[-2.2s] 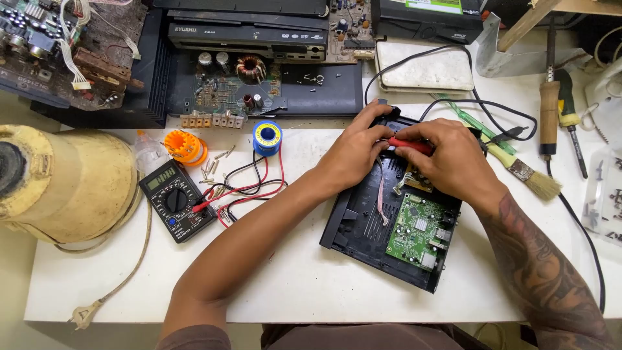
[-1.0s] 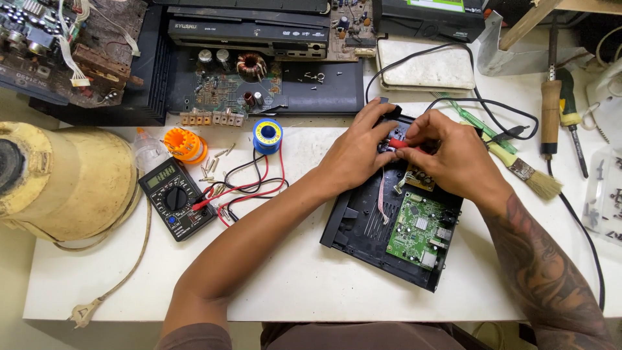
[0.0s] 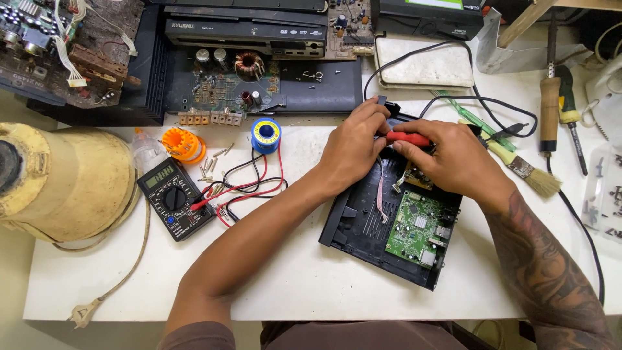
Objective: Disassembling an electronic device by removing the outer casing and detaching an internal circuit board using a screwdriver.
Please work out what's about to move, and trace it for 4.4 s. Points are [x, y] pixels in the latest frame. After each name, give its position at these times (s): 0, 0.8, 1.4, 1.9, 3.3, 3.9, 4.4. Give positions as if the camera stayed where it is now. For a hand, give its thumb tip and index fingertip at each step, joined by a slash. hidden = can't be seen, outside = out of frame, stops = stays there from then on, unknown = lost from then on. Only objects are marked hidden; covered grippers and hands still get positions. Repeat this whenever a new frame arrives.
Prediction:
red-handled screwdriver: [407, 138] [394, 138] [405, 136] [409, 136] hidden [425, 139] [420, 134]
left hand: [386, 141]/[384, 135] [374, 137]/[373, 132] [376, 135]/[373, 131] [378, 134]/[374, 132] [402, 135]/[391, 135] [401, 141]/[396, 136] [383, 124]/[391, 123]
right hand: [397, 145]/[394, 129] [398, 142]/[389, 133] [403, 144]/[396, 130] [405, 145]/[401, 132] [415, 147]/[418, 143] [415, 147]/[413, 139] [411, 142]/[405, 134]

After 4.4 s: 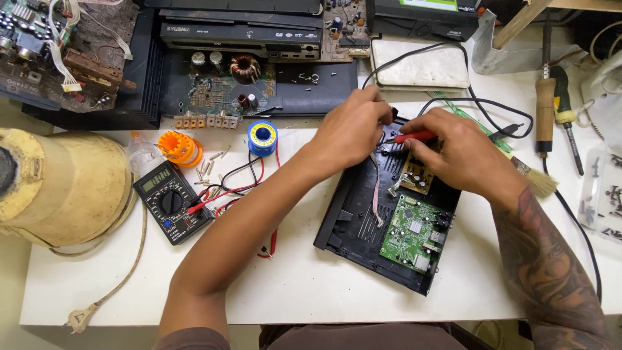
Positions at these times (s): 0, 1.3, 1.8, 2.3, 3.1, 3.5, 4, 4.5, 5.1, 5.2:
red-handled screwdriver: [416, 136] [452, 107] [449, 107] [451, 107] [452, 105] [455, 104] [458, 102] [455, 103] [433, 126] [431, 126]
left hand: [379, 126]/[387, 125] [395, 134]/[389, 133] [398, 133]/[392, 126] [395, 129]/[394, 122] [394, 131]/[396, 122] [398, 125]/[396, 119] [392, 121]/[393, 116] [305, 79]/[318, 62] [316, 86]/[324, 86] [353, 100]/[346, 98]
right hand: [407, 144]/[401, 136] [435, 108]/[440, 105] [432, 110]/[436, 107] [433, 109]/[437, 106] [436, 109]/[438, 104] [438, 107]/[441, 102] [440, 106]/[443, 101] [437, 108]/[440, 102] [417, 129]/[424, 121] [415, 132]/[422, 123]

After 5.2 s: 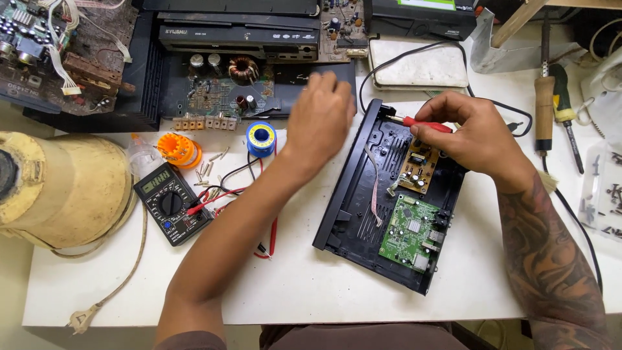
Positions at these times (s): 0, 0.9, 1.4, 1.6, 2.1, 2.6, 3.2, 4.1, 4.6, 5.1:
red-handled screwdriver: [429, 125] [442, 120] [448, 107] [445, 100] [446, 100] [398, 144] [401, 168] [412, 143] [393, 161] [393, 162]
left hand: [351, 100]/[344, 97] [363, 144]/[358, 148] [359, 140]/[362, 137] [357, 140]/[364, 132] [344, 176]/[355, 140] [345, 177]/[361, 152] [344, 172]/[359, 152] [349, 174]/[357, 147] [349, 174]/[353, 152] [357, 174]/[346, 140]
right hand: [413, 131]/[419, 122] [427, 121]/[435, 112] [437, 106]/[443, 97] [434, 99]/[441, 92] [434, 100]/[443, 91] [398, 155]/[396, 131] [390, 178]/[389, 168] [403, 155]/[401, 141] [377, 167]/[382, 156] [382, 164]/[384, 160]

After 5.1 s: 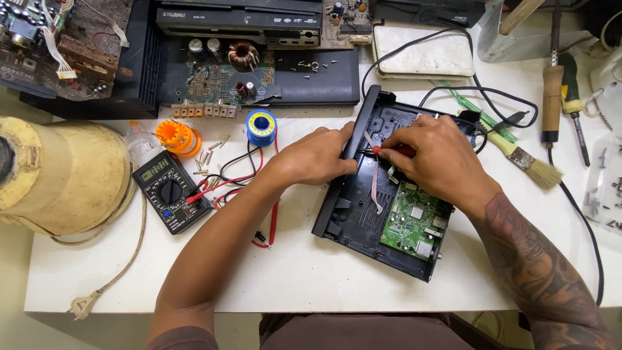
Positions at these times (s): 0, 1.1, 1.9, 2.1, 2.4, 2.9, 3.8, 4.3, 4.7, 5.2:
open black electronic device with circuit boards: [395, 183] [385, 186] [376, 181] [375, 178] [377, 183] [385, 182] stops
red-handled screwdriver: [397, 151] [468, 102] hidden hidden hidden hidden hidden hidden hidden [487, 136]
left hand: [359, 163]/[348, 129] [345, 164]/[345, 143] [353, 143]/[369, 113] [359, 137]/[362, 103] [317, 115]/[315, 85] [301, 166]/[308, 134] [298, 154]/[307, 136] [307, 161]/[307, 132] [309, 163]/[308, 126] [302, 154]/[304, 124]
right hand: [385, 153]/[387, 149] [454, 104]/[447, 81] [435, 112]/[420, 90] [439, 113]/[427, 94] [449, 118]/[436, 97] [461, 128]/[448, 108] [459, 133]/[451, 114] [461, 135]/[452, 115] [464, 134]/[453, 116] [469, 136]/[462, 112]

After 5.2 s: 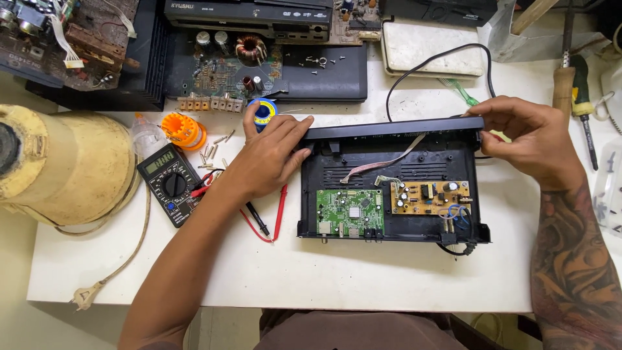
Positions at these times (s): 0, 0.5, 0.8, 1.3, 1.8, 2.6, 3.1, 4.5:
left hand: [307, 151]/[310, 120] [311, 153]/[311, 116] [312, 153]/[308, 112] [309, 164]/[303, 106] [305, 152]/[311, 118] [306, 147]/[311, 119] [307, 148]/[316, 124] [306, 153]/[317, 132]
right hand: [477, 137]/[471, 112] [472, 141]/[467, 117] [480, 137]/[470, 114] [482, 131]/[476, 109] [480, 132]/[467, 113] [486, 125]/[473, 108] [481, 122]/[471, 108] [478, 121]/[469, 108]

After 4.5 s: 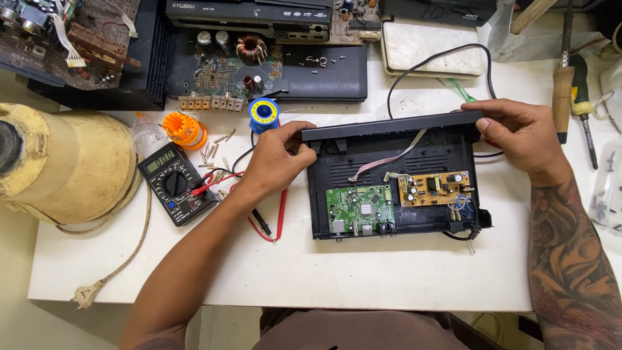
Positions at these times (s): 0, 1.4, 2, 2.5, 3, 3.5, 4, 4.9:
open black electronic device with circuit boards: [394, 177] [398, 185] [396, 183] [399, 177] [396, 177] [402, 185] [401, 184] [369, 166]
left hand: [306, 152]/[317, 132] [318, 160]/[316, 115] [316, 164]/[314, 119] [321, 160]/[316, 109] [319, 150]/[321, 107] [320, 137]/[325, 124] [317, 135]/[328, 119] [282, 108]/[285, 95]
right hand: [477, 121]/[468, 107] [368, 150]/[363, 111] [319, 127]/[317, 115] [324, 114]/[316, 99] [337, 128]/[323, 92] [481, 118]/[482, 114] [463, 146]/[470, 118] [500, 123]/[491, 126]

